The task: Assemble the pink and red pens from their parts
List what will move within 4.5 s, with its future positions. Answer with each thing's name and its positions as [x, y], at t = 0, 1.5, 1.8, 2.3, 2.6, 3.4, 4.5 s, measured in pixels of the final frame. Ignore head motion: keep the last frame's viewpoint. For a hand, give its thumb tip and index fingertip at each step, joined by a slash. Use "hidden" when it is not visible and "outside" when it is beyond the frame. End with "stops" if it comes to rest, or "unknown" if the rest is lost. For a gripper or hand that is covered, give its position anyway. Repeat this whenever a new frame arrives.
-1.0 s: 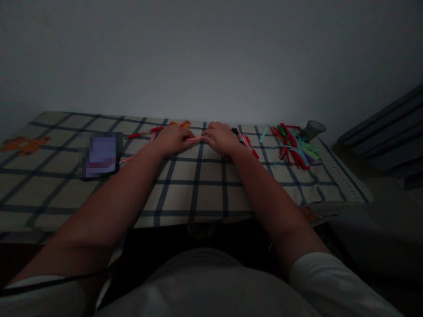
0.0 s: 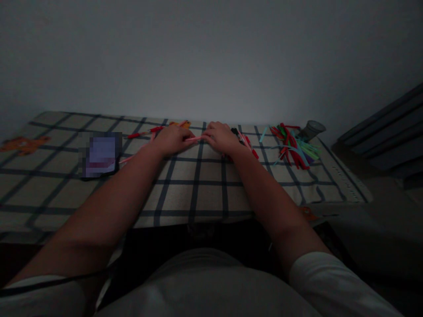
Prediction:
pink pen front barrel: [190, 140] [190, 140] [188, 137] [187, 135] [184, 135] [182, 134] [184, 137]
pink pen rear barrel: [204, 137] [206, 137] [206, 132] [210, 127] [211, 126] [208, 134] [207, 135]
left hand: [198, 141]/[193, 141] [196, 143]/[192, 142] [194, 138]/[191, 138] [192, 137]/[192, 133] [190, 136]/[187, 135] [188, 134]/[184, 132] [190, 137]/[188, 136]
right hand: [202, 136]/[202, 138] [204, 137]/[204, 136] [207, 132]/[205, 131] [215, 126]/[210, 124] [216, 125]/[212, 123] [211, 131]/[211, 134] [212, 137]/[212, 139]

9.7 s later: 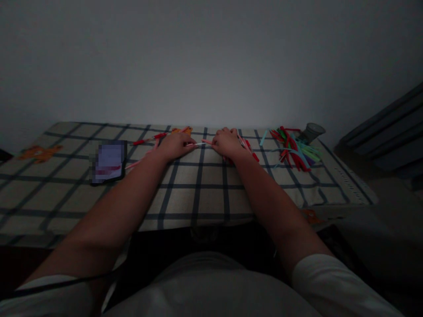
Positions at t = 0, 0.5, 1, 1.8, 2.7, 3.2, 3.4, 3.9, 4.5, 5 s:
pink pen front barrel: [190, 145] [191, 145] [191, 145] [189, 145] [190, 143] [185, 134] [186, 133] [189, 133] [192, 139] [192, 140]
left hand: [196, 146]/[195, 146] [197, 146]/[197, 146] [195, 146]/[197, 145] [194, 147]/[195, 147] [193, 144]/[194, 142] [190, 134]/[188, 133] [188, 132]/[189, 132] [191, 135]/[194, 129] [195, 140]/[195, 139] [195, 141]/[194, 141]
right hand: [212, 143]/[214, 146] [206, 141]/[205, 141] [207, 142]/[208, 144] [207, 143]/[208, 145] [211, 143]/[212, 146] stops

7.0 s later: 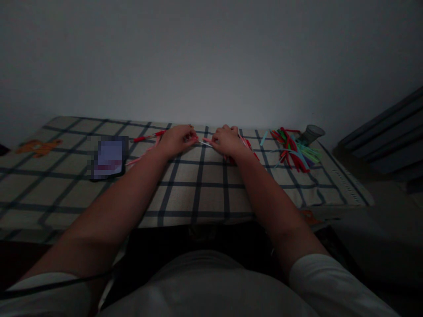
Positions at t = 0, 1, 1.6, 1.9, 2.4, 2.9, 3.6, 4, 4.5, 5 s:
pink pen front barrel: [193, 138] [193, 139] [195, 140] [196, 140] [197, 141] [189, 149] [193, 147] [194, 145] [194, 143] [195, 141]
thin white pen refill: [206, 143] [206, 143] [205, 143] [202, 143] hidden hidden hidden [195, 148] [197, 143] [199, 138]
left hand: [196, 140]/[194, 139] [196, 143]/[194, 141] [197, 142]/[196, 140] [198, 142]/[197, 141] [200, 146]/[198, 144] [188, 151]/[185, 154] [198, 150]/[196, 146] [201, 173]/[201, 175] [197, 155]/[201, 152] [198, 143]/[198, 141]
right hand: [209, 140]/[213, 143] [209, 139]/[213, 144] [208, 140]/[207, 141] [203, 142]/[203, 140] [200, 144]/[200, 143] [197, 153]/[194, 150] [198, 150]/[197, 149] [199, 149]/[199, 149] [200, 146]/[201, 147] [202, 144]/[200, 143]

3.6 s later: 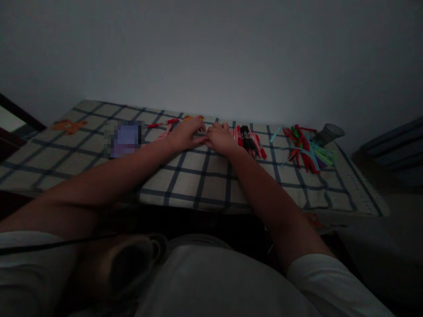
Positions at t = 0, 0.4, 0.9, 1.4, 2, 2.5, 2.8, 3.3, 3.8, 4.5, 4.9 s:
pink pen front barrel: [202, 137] [202, 135] [203, 133] [204, 131] [203, 130] [186, 138] [189, 134] [200, 133] [201, 132] [203, 131] [199, 130]
thin white pen refill: hidden [203, 138] [206, 134] [208, 129] hidden hidden hidden hidden hidden hidden [212, 131]
left hand: [206, 140]/[204, 136] [206, 162]/[207, 165] [205, 145]/[209, 142] [207, 134]/[207, 132] [207, 132]/[204, 130] [191, 145]/[192, 141] [192, 137]/[194, 133] [201, 136]/[206, 132] [196, 141]/[201, 137] [208, 133]/[211, 132] [202, 133]/[202, 136]
right hand: [206, 140]/[206, 139] [207, 139]/[207, 139] [208, 137]/[209, 138] [210, 135]/[209, 134] [209, 135]/[208, 134] [210, 133]/[208, 132] [209, 131]/[209, 131] [210, 132]/[211, 131] [209, 134]/[207, 132] [207, 133]/[206, 132] [213, 129]/[209, 128]

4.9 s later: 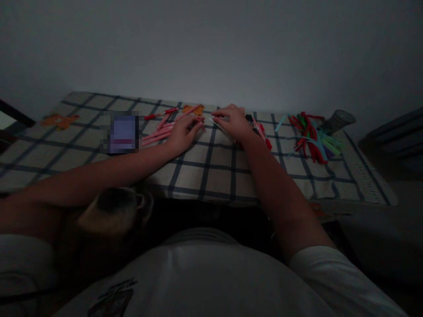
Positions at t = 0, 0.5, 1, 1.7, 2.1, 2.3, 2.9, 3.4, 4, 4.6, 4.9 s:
pink pen rear barrel: [217, 119] [219, 122] [226, 126] [224, 125] [219, 126] [219, 124] [214, 127] [217, 124] stops
thin white pen refill: [213, 122] [216, 123] [213, 122] [209, 121] [206, 124] [207, 124] [206, 127] [207, 125] [206, 120] [211, 119] [213, 117]
left hand: [203, 124]/[203, 127] [204, 118]/[205, 118] [202, 122]/[201, 119] [197, 117]/[196, 117] [197, 125]/[200, 121] [198, 127]/[201, 123] [204, 130]/[204, 131] [202, 129]/[205, 128] [199, 126]/[201, 124] [204, 122]/[205, 122] [203, 121]/[206, 119]
right hand: [214, 119]/[209, 118] [217, 127]/[221, 129] [219, 125]/[223, 128] [220, 123]/[218, 125] [215, 124]/[212, 125] [214, 123]/[213, 125] [209, 126]/[206, 128] [211, 121]/[210, 117] [222, 125]/[221, 128] [221, 122]/[223, 126] [225, 113]/[221, 114]

